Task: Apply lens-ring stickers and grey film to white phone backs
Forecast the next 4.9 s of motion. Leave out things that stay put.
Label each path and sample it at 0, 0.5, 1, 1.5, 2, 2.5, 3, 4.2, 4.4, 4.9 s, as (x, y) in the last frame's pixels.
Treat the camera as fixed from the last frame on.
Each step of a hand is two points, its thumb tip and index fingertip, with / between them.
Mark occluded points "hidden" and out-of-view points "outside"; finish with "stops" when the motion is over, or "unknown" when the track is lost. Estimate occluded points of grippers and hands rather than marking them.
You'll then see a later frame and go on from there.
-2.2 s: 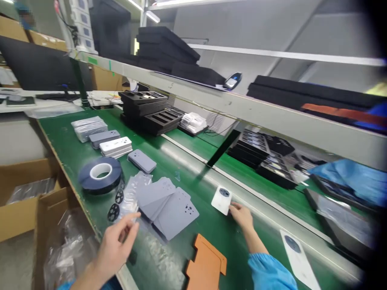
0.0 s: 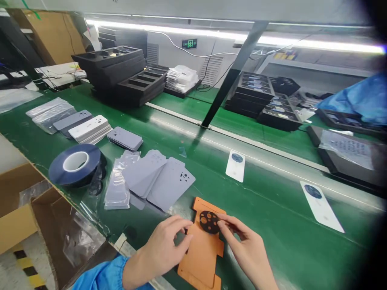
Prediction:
white phone back with grey inner side: (172, 187) (172, 187) (172, 187) (172, 187) (172, 187) (172, 187) (172, 187) (188, 207) (213, 235) (214, 246)
left hand: (188, 234)/(194, 226) (203, 249)/(205, 219) (198, 243)/(205, 219) (199, 240)/(207, 220) (199, 244)/(207, 220) (197, 240)/(206, 222) (198, 243)/(207, 222) (168, 223)/(184, 224) (197, 264)/(212, 266) (194, 281)/(207, 272)
right hand: (219, 222)/(216, 218) (219, 220)/(215, 217) (219, 222)/(213, 215) (221, 224)/(213, 215) (221, 224)/(214, 216) (222, 225)/(214, 217) (223, 225)/(213, 215) (231, 224)/(217, 214) (233, 228)/(224, 206) (228, 232)/(222, 214)

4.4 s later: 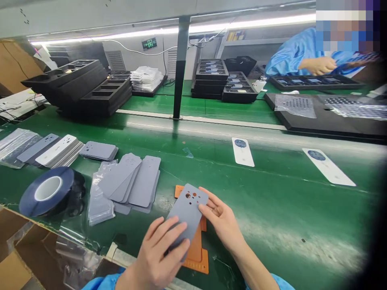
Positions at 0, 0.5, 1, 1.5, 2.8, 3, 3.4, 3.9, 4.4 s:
white phone back with grey inner side: (185, 214) (191, 224) (191, 222) (193, 223) (159, 210) (178, 166) (186, 146) (170, 153) (170, 153)
black lens-ring sticker: hidden hidden hidden hidden (157, 189) (175, 153) (185, 138) (164, 143) (164, 143)
clear backing strip of ring stickers: (74, 203) (74, 203) (74, 203) (74, 203) (74, 203) (74, 203) (74, 203) (111, 206) (99, 213)
left hand: (173, 245)/(186, 242) (182, 262)/(193, 250) (174, 258)/(192, 251) (175, 257)/(193, 249) (153, 219)/(152, 200) (131, 226)/(137, 212) (62, 228)/(60, 221) (85, 237)/(90, 244) (78, 223)/(81, 227)
right hand: (201, 203)/(197, 187) (201, 208)/(195, 194) (200, 209)/(192, 197) (194, 214)/(185, 205) (175, 215)/(176, 199) (187, 170)/(191, 167) (194, 145)/(196, 144) (123, 213)/(124, 208) (106, 231)/(109, 236)

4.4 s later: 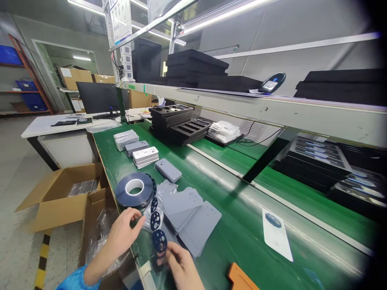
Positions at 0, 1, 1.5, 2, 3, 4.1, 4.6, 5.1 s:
white phone back with grey inner side: (201, 229) (201, 229) (201, 229) (201, 229) (201, 229) (204, 230) (224, 269) outside
black lens-ring sticker: (159, 240) (157, 229) outside outside outside outside outside hidden
clear backing strip of ring stickers: (155, 222) (158, 216) (166, 214) stops
left hand: (144, 218)/(141, 222) (152, 222)/(154, 229) (214, 272)/outside outside outside (200, 258)/(217, 252) (206, 277)/(226, 283) outside
right hand: (165, 247)/(156, 252) (165, 246)/(159, 242) outside outside outside outside outside outside/(271, 286)

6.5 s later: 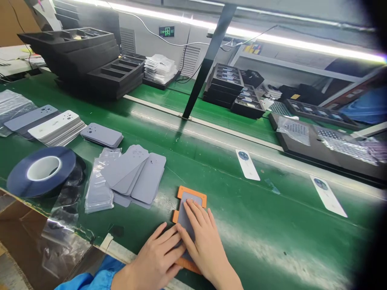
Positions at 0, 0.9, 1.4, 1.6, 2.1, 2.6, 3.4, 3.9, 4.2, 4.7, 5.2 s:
white phone back with grey inner side: (189, 222) (166, 221) (189, 149) (191, 147) (210, 154) stops
black lens-ring sticker: hidden (172, 199) (189, 140) (191, 138) (211, 147) stops
black lens-ring sticker: hidden hidden hidden hidden (82, 217) (127, 227) (106, 226) (168, 227) (192, 206) stops
clear backing strip of ring stickers: (68, 201) (68, 201) (68, 201) (68, 201) (79, 202) (108, 214) (110, 204) (108, 195) stops
left hand: (180, 259)/(188, 244) (162, 230)/(168, 214) (95, 219)/(100, 211) (67, 222)/(60, 211) (77, 219)/(70, 201) (123, 238)/(114, 206) (95, 230)/(102, 232) (157, 231)/(164, 227) (179, 227)/(184, 210) (183, 225)/(188, 207) (182, 223)/(190, 206)
right hand: (182, 225)/(183, 205) (177, 246)/(177, 220) (194, 156)/(196, 155) (195, 151)/(197, 149) (162, 183)/(159, 182) (120, 247)/(116, 224) (132, 243)/(122, 221) (177, 219)/(175, 213) (200, 206)/(197, 203) (199, 205)/(195, 202) (200, 205)/(195, 200)

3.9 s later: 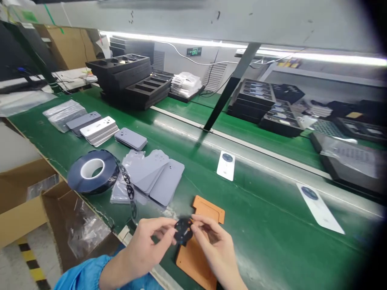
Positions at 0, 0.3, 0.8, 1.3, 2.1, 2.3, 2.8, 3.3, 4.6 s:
white phone back with grey inner side: (167, 182) (167, 182) (167, 182) (167, 182) (167, 182) (167, 182) (193, 215) (205, 241) (208, 238)
black lens-ring sticker: (183, 230) (208, 218) (208, 218) (207, 217) (208, 218) (208, 218) (208, 218) hidden hidden
left hand: (173, 230)/(180, 229) (194, 234)/(200, 219) (197, 235)/(204, 218) (196, 233)/(206, 217) (193, 233)/(199, 226) (176, 215)/(182, 198) (183, 237)/(199, 234) (198, 284)/(206, 256) (197, 275)/(203, 254)
right hand: (193, 225)/(190, 221) (217, 220)/(214, 217) (217, 219)/(212, 215) (217, 219)/(212, 213) (222, 222)/(216, 216) (224, 221)/(218, 217) (225, 223)/(217, 208) (223, 226)/(225, 208) (218, 230)/(214, 212)

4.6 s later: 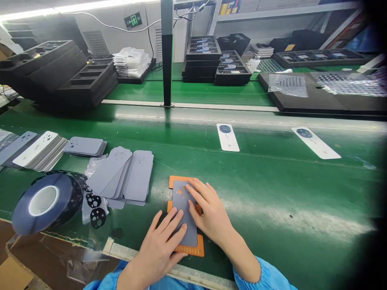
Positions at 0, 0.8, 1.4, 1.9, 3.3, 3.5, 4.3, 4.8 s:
white phone back with grey inner side: (184, 213) (185, 213) (179, 214) (168, 208) (198, 134) stops
black lens-ring sticker: hidden hidden hidden (169, 188) (197, 126) stops
black lens-ring sticker: (98, 217) (98, 217) (98, 217) (98, 217) (107, 233) (102, 239) (90, 228) (180, 195)
clear backing strip of ring stickers: (93, 200) (93, 200) (93, 200) (93, 200) (103, 216) (101, 212) (88, 205) (88, 205)
left hand: (185, 248)/(186, 227) (178, 245)/(186, 226) (176, 250)/(168, 208) (155, 218)/(158, 203) (105, 228)/(109, 209) (110, 237)/(112, 210) (83, 224)/(95, 215) (164, 212)/(168, 196)
right hand: (193, 200)/(184, 186) (197, 194)/(192, 193) (193, 208)/(185, 205) (180, 219)/(173, 206) (116, 222)/(120, 220) (100, 252)/(108, 242) (118, 228)/(120, 214) (184, 190)/(184, 189)

